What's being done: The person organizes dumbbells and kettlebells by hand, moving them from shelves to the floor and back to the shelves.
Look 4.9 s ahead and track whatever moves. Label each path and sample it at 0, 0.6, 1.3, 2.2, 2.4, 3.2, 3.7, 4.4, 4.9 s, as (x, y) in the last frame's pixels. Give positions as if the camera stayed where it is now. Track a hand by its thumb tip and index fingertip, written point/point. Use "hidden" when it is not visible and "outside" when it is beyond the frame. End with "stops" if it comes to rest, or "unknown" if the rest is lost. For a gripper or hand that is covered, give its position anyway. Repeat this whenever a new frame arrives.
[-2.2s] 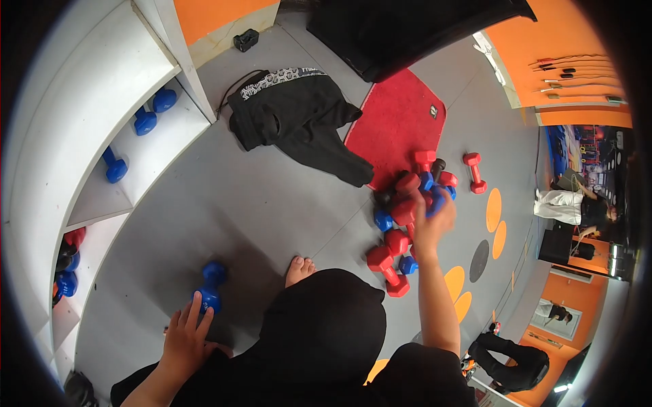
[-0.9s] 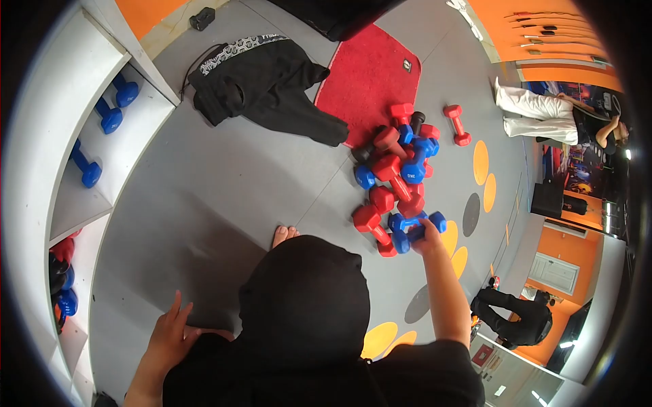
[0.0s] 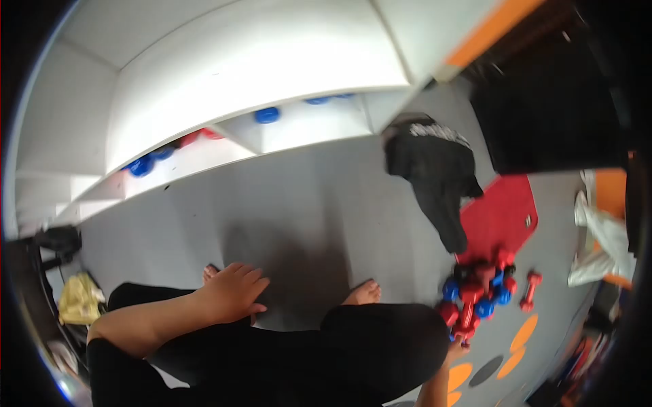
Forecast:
blue 2 kg dumbbell: (267, 114) (267, 114) hidden (240, 218) (231, 206) (252, 249) (258, 261) (244, 260) (238, 251)
small blue dumbbell: (318, 100) (318, 100) (318, 100) (318, 100) (316, 105) (306, 126) (388, 256) (468, 312) (504, 342)
left hand: (263, 310)/(261, 284) (230, 320)/(221, 309) (229, 304)/(218, 286) (238, 228)/(216, 195) (236, 218)/(214, 189) (255, 269)/(242, 230) (263, 283)/(268, 246) (249, 286)/(257, 254) (244, 279)/(252, 245)
right hand: (460, 337)/(463, 338) (273, 140)/(273, 110) (266, 117)/(267, 100) (207, 199)/(218, 204) (225, 165)/(235, 165) (308, 138)/(302, 119) (388, 255)/(393, 244) (469, 324)/(482, 315) (509, 341)/(509, 350)

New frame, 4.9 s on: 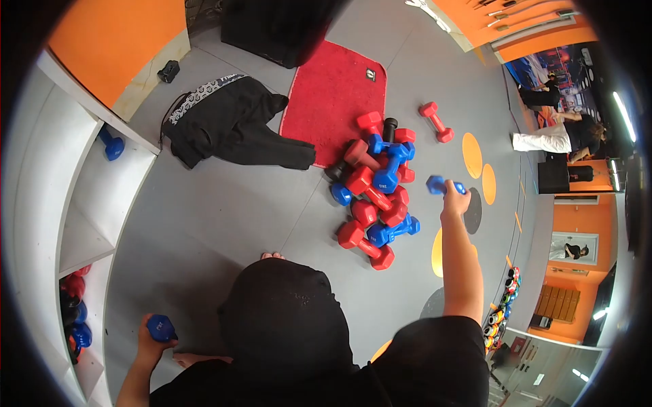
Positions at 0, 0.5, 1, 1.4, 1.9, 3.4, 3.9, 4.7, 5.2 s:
blue 2 kg dumbbell: (160, 329) (146, 305) (181, 244) (338, 158) (423, 193) hidden hidden hidden (405, 196)
small blue dumbbell: (446, 186) (419, 207) (416, 214) stops
large blue dumbbell: (110, 143) (110, 143) (110, 143) (110, 143) (110, 143) hidden hidden (133, 230) (336, 175)
left hand: (176, 346)/(156, 317) (165, 323)/(144, 292) (202, 260)/(168, 214) (191, 253)/(140, 162) (155, 291)/(148, 272) (167, 376)/(148, 362) (169, 377)/(148, 356) (179, 386)/(155, 360) (178, 371)/(163, 344)
right hand: (448, 182)/(460, 188) (417, 212)/(425, 217) (324, 226)/(324, 187) (334, 174)/(327, 169) (425, 182)/(420, 186) (115, 179)/(108, 154) (117, 162)/(107, 146) (134, 236)/(137, 221) (333, 199)/(342, 175)

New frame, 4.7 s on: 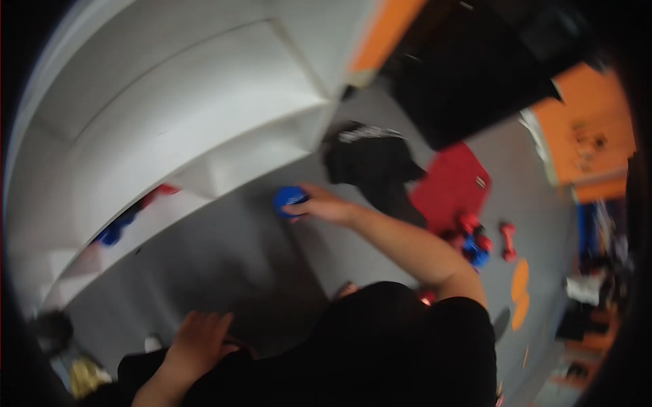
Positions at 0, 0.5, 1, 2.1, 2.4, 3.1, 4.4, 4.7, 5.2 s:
large blue dumbbell: (292, 202) (464, 251) (480, 246) hidden hidden hidden hidden hidden hidden
red kettlebell with black handle: (167, 189) (167, 189) (167, 189) (167, 189) (163, 188) (179, 227) (320, 259) stops
left hand: (239, 353)/(233, 319) (245, 339)/(249, 309) (253, 331)/(255, 301) (141, 223)/(132, 215) (138, 184)/(128, 174) (180, 227)/(179, 223) (327, 281)/(321, 265) (206, 243)/(208, 228) (161, 171)/(161, 158)
right hand: (289, 207)/(288, 195) (459, 264)/(464, 251) (471, 258)/(478, 246) (265, 367)/(241, 347) (292, 362)/(257, 328) (299, 325)/(291, 304) (305, 331)/(307, 315) (307, 330)/(309, 316) (291, 325)/(290, 312)

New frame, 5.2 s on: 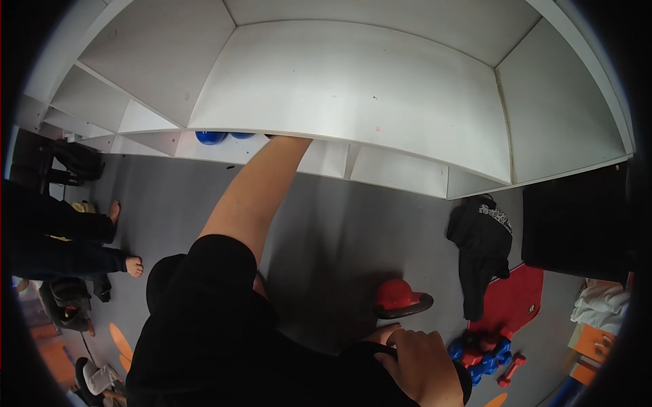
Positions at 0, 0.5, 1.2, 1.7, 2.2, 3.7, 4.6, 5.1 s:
red kettlebell with black handle: (399, 299) (399, 299) (399, 299) (399, 299) (399, 305) (481, 389) stops
red kettlebell with black handle: hidden hidden (298, 261) (329, 289) (329, 293) (349, 294) (446, 319) (455, 341)
left hand: (321, 123)/(327, 111) (316, 138)/(321, 128) (294, 285)/(298, 277) (325, 317)/(329, 312) (313, 313)/(321, 305) (355, 319)/(357, 309) (410, 308)/(411, 294) (314, 262)/(314, 248)
right hand: (388, 353)/(394, 341) (389, 342)/(404, 333) (398, 339)/(415, 331) (416, 326)/(410, 299) (402, 328)/(403, 315) (490, 393)/(483, 395) (436, 334)/(439, 328) (456, 348)/(459, 344)

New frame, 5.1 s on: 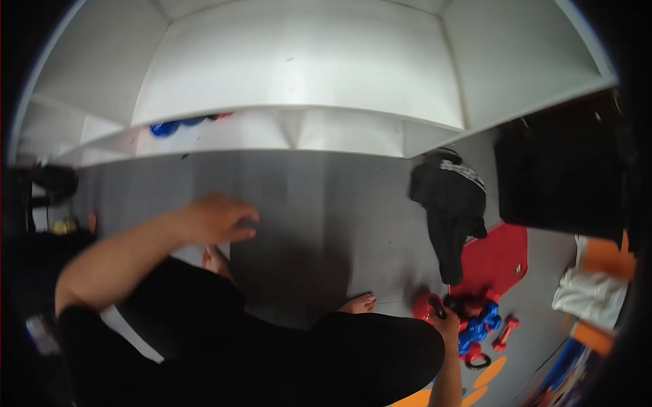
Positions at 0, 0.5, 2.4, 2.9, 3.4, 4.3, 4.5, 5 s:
red kettlebell with black handle: hidden hidden (241, 161) (312, 252) (303, 245) (303, 245) (303, 245) (320, 245)
blue kettlebell with black handle: (192, 121) (192, 121) (192, 121) (192, 121) (203, 138) (231, 179) (261, 219) (268, 218)
right hand: (433, 316)/(437, 312) (450, 335)/(456, 315) outside/(338, 397) (321, 301)/(338, 297) (304, 326)/(315, 310) (295, 324)/(309, 317) (309, 318)/(324, 315) (304, 264)/(325, 231)

